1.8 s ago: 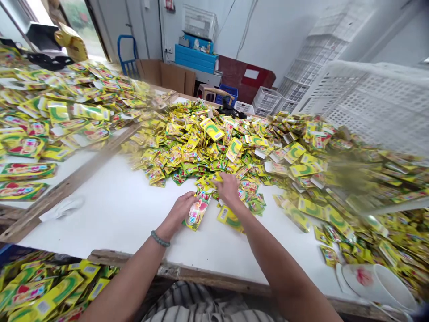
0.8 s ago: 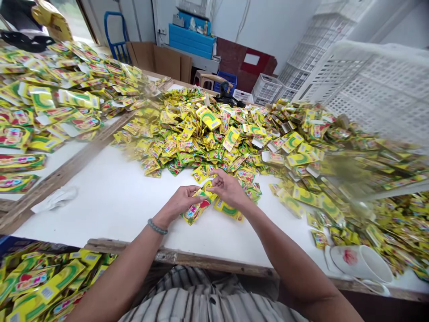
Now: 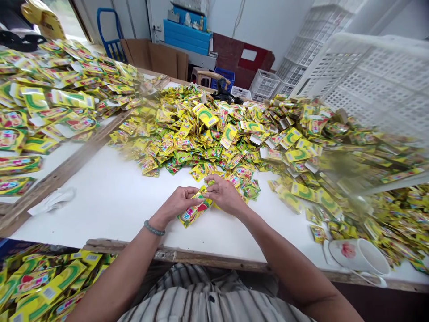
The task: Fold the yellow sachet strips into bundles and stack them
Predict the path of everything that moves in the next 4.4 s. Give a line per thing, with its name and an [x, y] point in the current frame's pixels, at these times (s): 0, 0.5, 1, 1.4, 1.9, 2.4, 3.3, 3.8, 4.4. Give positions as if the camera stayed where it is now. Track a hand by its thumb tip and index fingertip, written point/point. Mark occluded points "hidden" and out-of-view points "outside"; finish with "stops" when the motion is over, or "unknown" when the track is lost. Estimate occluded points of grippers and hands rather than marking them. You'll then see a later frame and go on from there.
yellow printed small carton: [195, 208] [195, 210] [199, 197] [196, 196] [196, 199] [196, 201] [187, 214] hidden hidden
yellow printed small carton: [227, 206] [227, 206] [227, 206] [227, 206] [227, 206] [227, 206] [227, 206] [211, 204] [188, 217]
left hand: [207, 202]/[206, 197] [205, 198]/[206, 195] [205, 191]/[199, 175] [203, 188]/[197, 178] [203, 189]/[196, 179] [202, 188]/[200, 181] [198, 201]/[196, 188] unknown
right hand: [204, 195]/[204, 182] [207, 196]/[203, 184] [208, 184]/[209, 174] [202, 187]/[202, 186] [202, 187]/[205, 187] [207, 189]/[203, 189] [200, 206]/[197, 195] [213, 213]/[213, 195] [207, 185]/[206, 183]

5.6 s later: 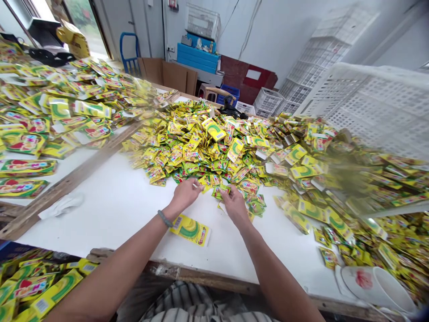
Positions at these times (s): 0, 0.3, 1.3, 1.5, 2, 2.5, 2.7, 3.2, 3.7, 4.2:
yellow printed small carton: [191, 230] [191, 230] [195, 230] [193, 223] [212, 238] [210, 242] stops
bundle of yellow-green sachets: [220, 192] [225, 203] [229, 220] [229, 227] [233, 220] [228, 219] [227, 219] [226, 223] [226, 227] hidden
left hand: [206, 188]/[201, 188] [204, 189]/[202, 186] [203, 242]/[207, 216] [192, 232]/[197, 220] [228, 247]/[219, 233] [227, 243]/[219, 232] [228, 245]/[222, 231] [228, 246]/[223, 232] [231, 244]/[224, 233] [230, 242]/[223, 233]
right hand: [218, 189]/[219, 193] [222, 198]/[223, 198] [226, 217]/[227, 214] [229, 222]/[229, 220] [229, 220]/[229, 217] [222, 221]/[223, 217] [227, 225]/[226, 222] [225, 223]/[230, 223] [226, 231]/[227, 227] [222, 234]/[221, 237]

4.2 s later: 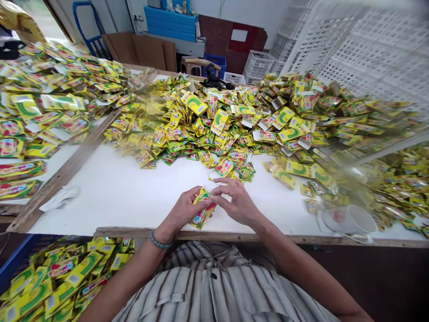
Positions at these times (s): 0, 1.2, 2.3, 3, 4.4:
yellow printed small carton: [202, 208] [203, 209] [200, 213] [202, 246] hidden
left hand: [214, 202]/[211, 198] [212, 201]/[203, 186] [205, 199]/[199, 185] [215, 234]/[214, 212] [161, 182]/[160, 180]
right hand: [209, 198]/[208, 201] [209, 191]/[210, 191] [208, 205]/[207, 194] [226, 234]/[222, 228] [240, 175]/[236, 169]

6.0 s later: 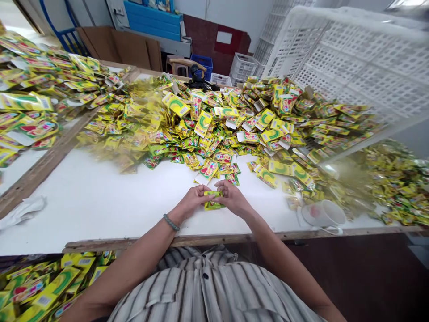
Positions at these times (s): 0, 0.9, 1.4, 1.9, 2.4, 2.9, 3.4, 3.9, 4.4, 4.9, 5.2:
yellow printed small carton: [208, 171] [207, 168] [206, 196] [203, 207] [201, 218] [201, 220] stops
bundle of yellow-green sachets: [213, 199] [229, 196] [231, 203] [220, 203] [208, 195] [205, 197] [208, 201] [203, 203] hidden hidden hidden
left hand: [216, 195]/[211, 194] [209, 180]/[204, 170] [205, 191]/[200, 185] [208, 203]/[202, 198] [207, 217]/[201, 204] [206, 221]/[203, 207] [208, 220]/[206, 208] [207, 218]/[204, 209] [208, 217]/[201, 210] [202, 215]/[196, 205] [201, 211]/[192, 203]
right hand: [213, 199]/[215, 187] [226, 195]/[228, 197] [228, 205]/[227, 204] [216, 202]/[215, 198] [209, 202]/[211, 199] [208, 200]/[199, 193] [210, 204]/[211, 203] [208, 202]/[205, 203] [203, 209]/[199, 206] [207, 208]/[207, 209] [204, 204]/[200, 208]

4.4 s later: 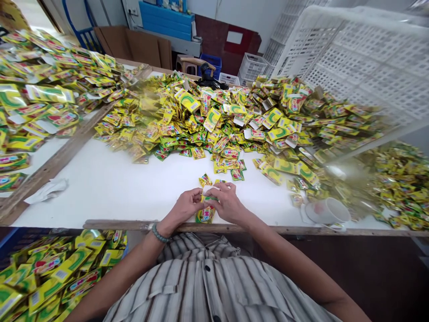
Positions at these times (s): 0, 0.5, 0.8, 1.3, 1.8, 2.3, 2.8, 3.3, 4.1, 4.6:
left hand: [213, 206]/[207, 200] [208, 205]/[202, 195] [207, 201]/[198, 193] [208, 201]/[198, 192] [209, 203]/[201, 192] [209, 205]/[204, 193] [206, 203]/[210, 198] [143, 198]/[143, 192] [210, 191]/[205, 183] [206, 179]/[203, 182]
right hand: [209, 199]/[205, 196] [213, 198]/[213, 200] [210, 194]/[206, 198] [207, 199]/[206, 199] [208, 196]/[206, 198] [210, 197]/[206, 197] [209, 203]/[203, 197] [236, 184]/[230, 173] [211, 182]/[208, 189] [229, 186]/[219, 180]

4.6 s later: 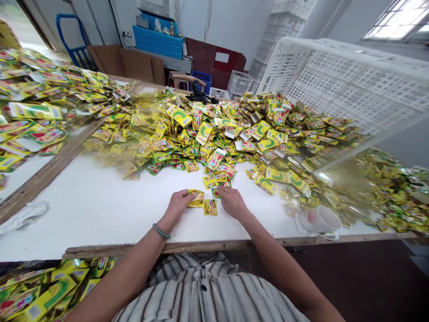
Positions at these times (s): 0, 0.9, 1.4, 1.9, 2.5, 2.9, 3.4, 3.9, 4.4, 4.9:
yellow printed small carton: [216, 159] [216, 159] [216, 159] [199, 199] [201, 202] [202, 206] [198, 207] [198, 205] [197, 203] [195, 207]
bundle of yellow-green sachets: [196, 199] [201, 198] [235, 173] [217, 186] [216, 185] [213, 185] [206, 193] hidden hidden hidden
left hand: [201, 193]/[199, 195] [203, 193]/[199, 195] [201, 188]/[196, 191] [204, 197]/[201, 192] [206, 199]/[203, 196] [205, 201]/[207, 195] [206, 199]/[206, 194] [205, 198]/[203, 192] [203, 195]/[200, 186] [200, 192]/[194, 187]
right hand: [225, 198]/[215, 192] [201, 194]/[203, 196] [234, 165]/[241, 173] [217, 185]/[218, 185] [213, 184]/[217, 187] [209, 185]/[215, 185] [209, 192]/[211, 191] [203, 195]/[202, 199] [205, 194]/[202, 191] [203, 194]/[203, 195]

